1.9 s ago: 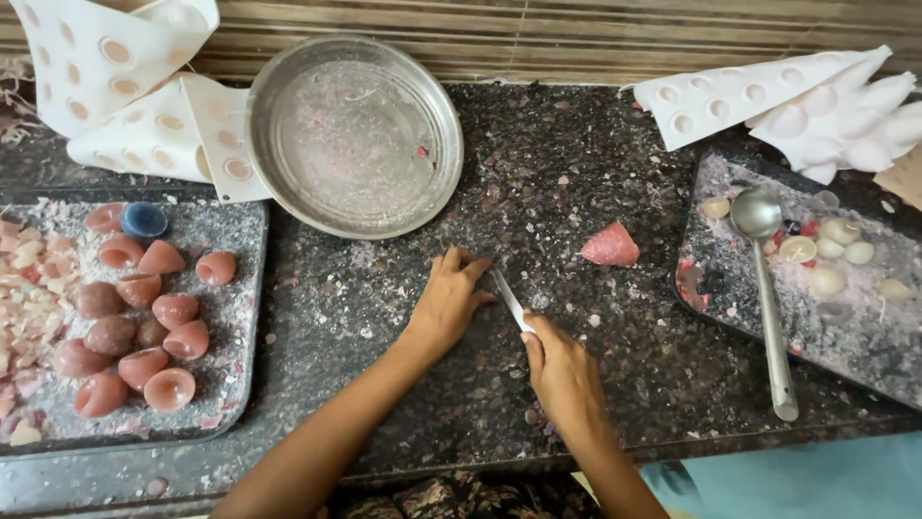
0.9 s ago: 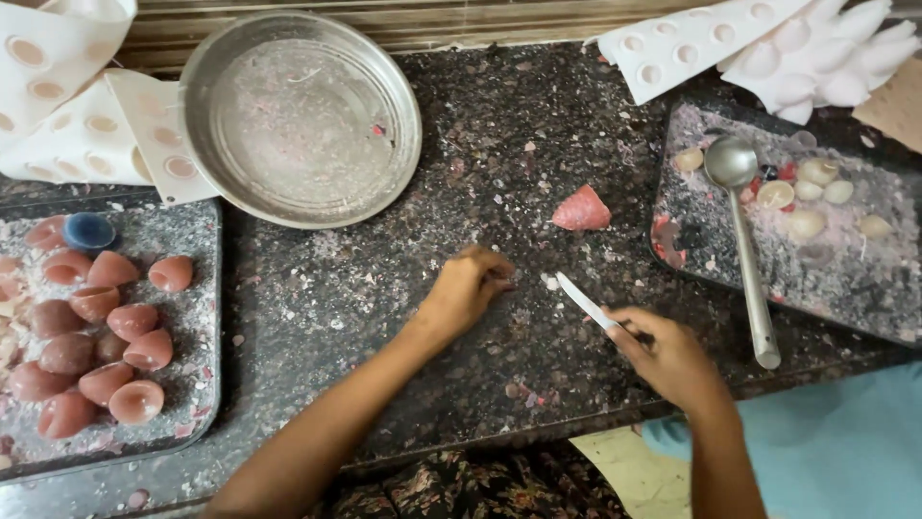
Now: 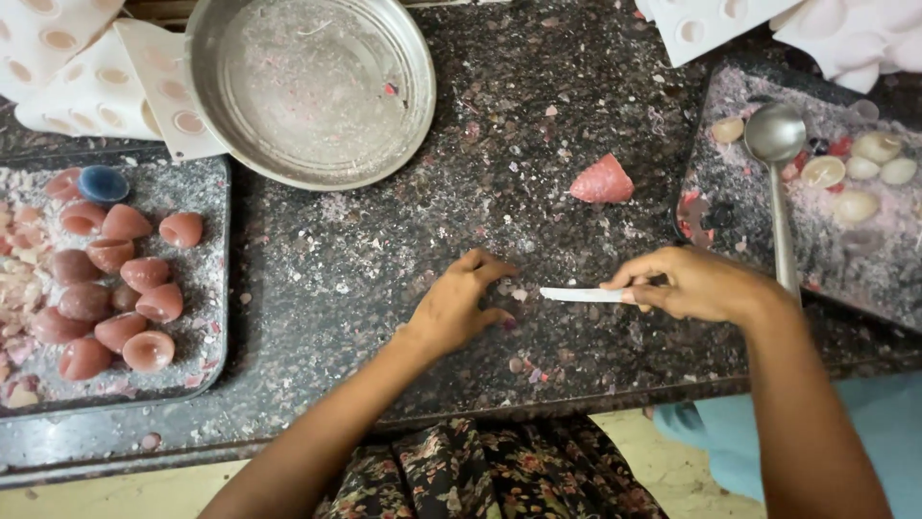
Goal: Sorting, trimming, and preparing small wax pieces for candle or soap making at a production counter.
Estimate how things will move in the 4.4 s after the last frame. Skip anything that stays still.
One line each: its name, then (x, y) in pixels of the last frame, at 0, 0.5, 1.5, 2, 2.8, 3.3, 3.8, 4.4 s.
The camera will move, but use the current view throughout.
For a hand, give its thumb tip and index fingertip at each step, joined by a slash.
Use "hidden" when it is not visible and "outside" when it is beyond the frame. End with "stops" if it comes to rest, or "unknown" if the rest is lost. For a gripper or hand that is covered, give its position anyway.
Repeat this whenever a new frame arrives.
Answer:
small knife with cream handle: (619, 296) (605, 267) (618, 247) (607, 259) (598, 264) (598, 262) (601, 271) (617, 285)
left hand: (506, 322)/(514, 272) (516, 324)/(520, 259) (510, 321)/(517, 257) (511, 322)/(517, 258) (512, 321)/(518, 257) (512, 320)/(516, 257) (516, 329)/(527, 269) (521, 317)/(522, 305)
right hand: (625, 300)/(611, 294) (617, 270)/(598, 267) (627, 258)/(611, 254) (616, 261)/(603, 258) (605, 263)/(593, 262) (603, 265)/(589, 263) (604, 274)/(589, 273) (622, 293)/(605, 291)

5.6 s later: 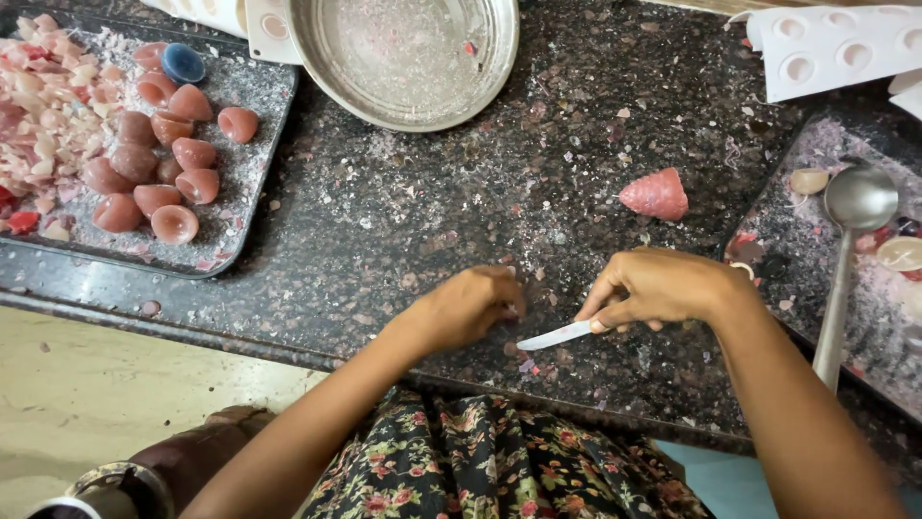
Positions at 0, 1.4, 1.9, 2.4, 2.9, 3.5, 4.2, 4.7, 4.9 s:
small knife with cream handle: (591, 326) (558, 301) (500, 285) (496, 250) (607, 270) (516, 176) (476, 203) (448, 221) (506, 125)
round steel plate: (403, 24) (403, 24) (403, 24) (403, 24) (403, 38) outside outside (198, 39) (217, 46)
left hand: (512, 317)/(519, 312) (300, 220)/(298, 219) outside (163, 142)/(114, 98) (329, 92)/(354, 105) (50, 73)/(100, 84) outside/(24, 139) (20, 154)/(82, 160) (58, 162)/(116, 165)
right hand: (595, 332)/(582, 324) (566, 306)/(552, 297) (499, 295)/(492, 278) (487, 264)/(495, 244) (586, 273)/(601, 263) (515, 190)/(503, 178) (398, 214)/(386, 204) (467, 193)/(452, 180) (507, 152)/(500, 136)

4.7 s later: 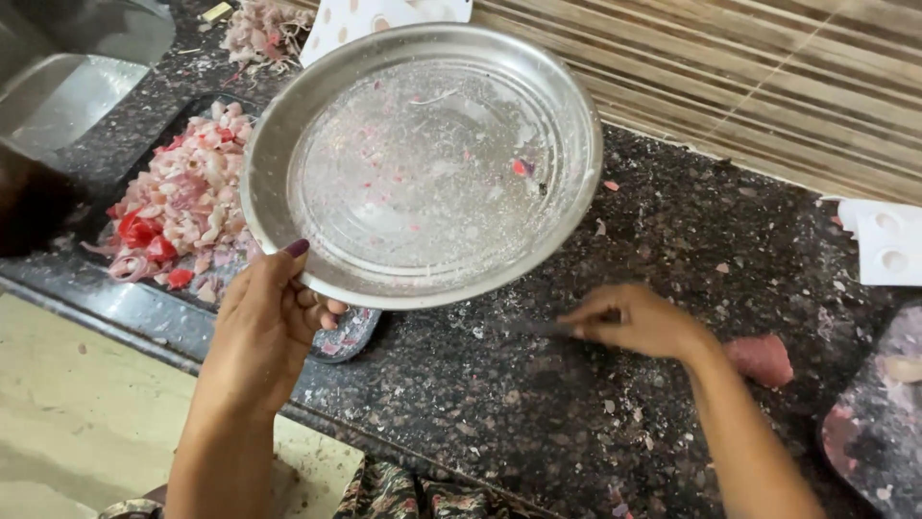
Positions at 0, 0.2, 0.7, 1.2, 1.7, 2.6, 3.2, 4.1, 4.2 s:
small knife with cream handle: (569, 330) (630, 251) (608, 246) (606, 239) (668, 274) (562, 240) (552, 243) (534, 210) (535, 210)
round steel plate: (421, 166) (428, 171) (464, 317) (505, 344) stops
white silicone mold sheet: (425, 10) (425, 10) (425, 10) (425, 10) (425, 10) (425, 10) (457, 114) (484, 122) (479, 108)
left hand: (284, 250)/(324, 257) (301, 255)/(340, 262) (365, 343)/(384, 369) (442, 370)/(419, 377) (557, 204)/(549, 181) (377, 210)/(374, 191) (451, 151)/(499, 119) (470, 171)/(511, 163) (450, 152)/(490, 139)
right hand: (592, 308)/(577, 293) (630, 274)/(622, 258) (611, 257)/(606, 239) (604, 248)/(602, 227) (666, 289)/(671, 258) (564, 249)/(562, 238) (553, 249)/(551, 239) (541, 222)/(537, 215) (543, 218)/(539, 210)

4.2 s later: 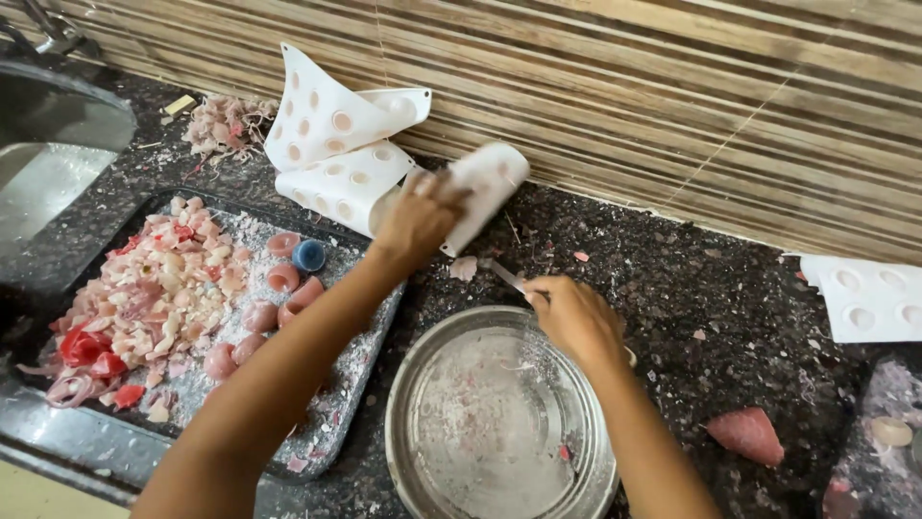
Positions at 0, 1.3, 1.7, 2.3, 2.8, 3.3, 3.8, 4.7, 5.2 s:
small knife with cream handle: (523, 288) (529, 295) (518, 282) (549, 331) (596, 422) (785, 463) (764, 463) (656, 452) (639, 457)
round steel plate: (500, 424) (500, 424) (500, 424) (500, 424) (515, 430) (504, 429) (545, 425) (564, 423) (564, 423)
large pink wax cone: (746, 435) (746, 435) (746, 435) (746, 435) (746, 435) (763, 454) (727, 440) (577, 423) (575, 449)
white silicone mold sheet: (461, 195) (466, 195) (467, 193) (470, 215) (473, 231) stops
pale pink wax flake: (464, 268) (464, 268) (488, 254) (503, 293) (542, 383) stops
left hand: (434, 232)/(473, 217) (459, 278)/(478, 260) (483, 269)/(485, 259) (489, 305)/(501, 294) (453, 416)/(455, 354) (430, 399)/(414, 362) (463, 386)/(457, 350) (565, 446)/(572, 395) (579, 491)/(584, 426)
right hand: (531, 297)/(526, 287) (536, 306)/(533, 296) (520, 289)/(517, 282) (559, 348)/(550, 331) (607, 445)/(597, 412) (737, 476)/(805, 445) (720, 450)/(719, 435) (619, 448)/(618, 414) (618, 468)/(621, 426)

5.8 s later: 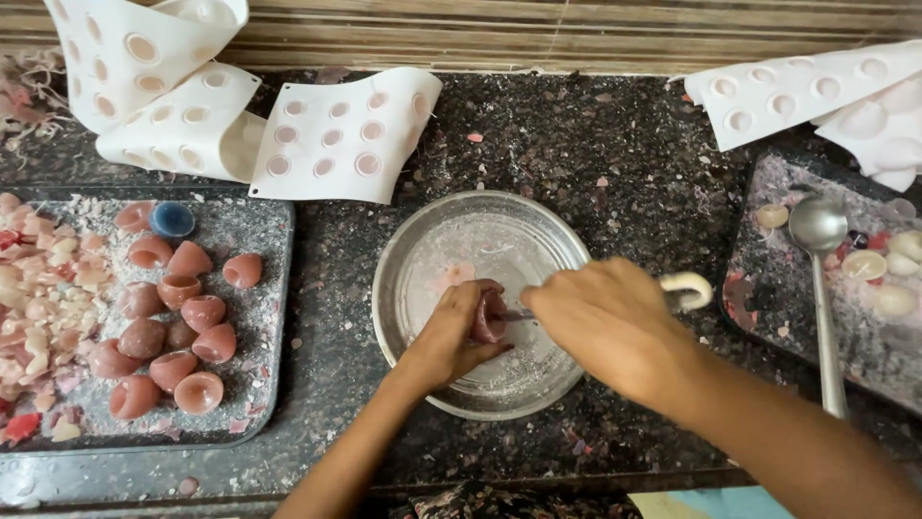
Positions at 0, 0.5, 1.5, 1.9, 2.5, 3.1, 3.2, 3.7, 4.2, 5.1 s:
small knife with cream handle: (591, 304) (573, 263) (654, 373) (644, 389) (630, 350) (569, 246) (573, 244) (612, 283) (614, 393) (532, 370)
large pink wax cone: (488, 316) (497, 323) (507, 331) (510, 339) (509, 325) (511, 323) (519, 325) (531, 333) (536, 334) (469, 347)
left hand: (506, 351)/(500, 291) (509, 348)/(496, 311) (545, 371)/(515, 299) (541, 380)/(512, 298) (532, 365)/(518, 296) (525, 354)/(524, 301) (525, 358)/(529, 310) (535, 359)/(532, 314) (540, 368)/(538, 305) (481, 322)/(498, 325)
right hand: (569, 306)/(551, 299) (515, 298)/(530, 297) (638, 372)/(582, 335) (621, 387)/(591, 357) (608, 339)/(578, 329) (533, 295)/(548, 288) (546, 297)/(556, 287) (553, 318)/(570, 316) (597, 364)/(571, 338) (538, 391)/(566, 405)

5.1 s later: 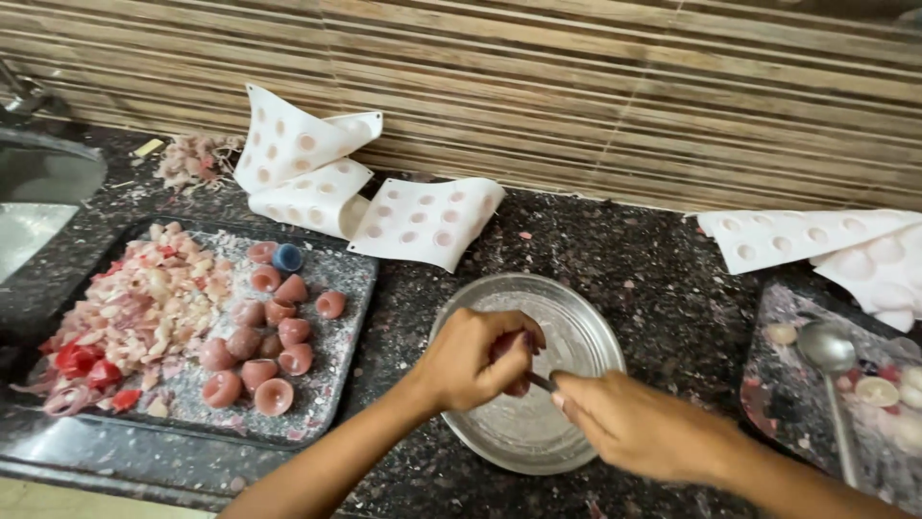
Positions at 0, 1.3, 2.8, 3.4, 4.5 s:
small knife with cream handle: (555, 389) (542, 431) (581, 400) (565, 394) (561, 394)
large pink wax cone: (510, 353) (503, 387) (513, 381) (505, 355) (515, 351)
left hand: (521, 335)/(532, 345) (503, 363)/(527, 366) (523, 433)/(537, 365) (532, 399)/(536, 354) (541, 375)/(535, 340)
right hand: (559, 404)/(581, 423) (540, 444)/(534, 454) (599, 412)/(597, 421) (583, 417)/(563, 394) (564, 412)/(550, 394)

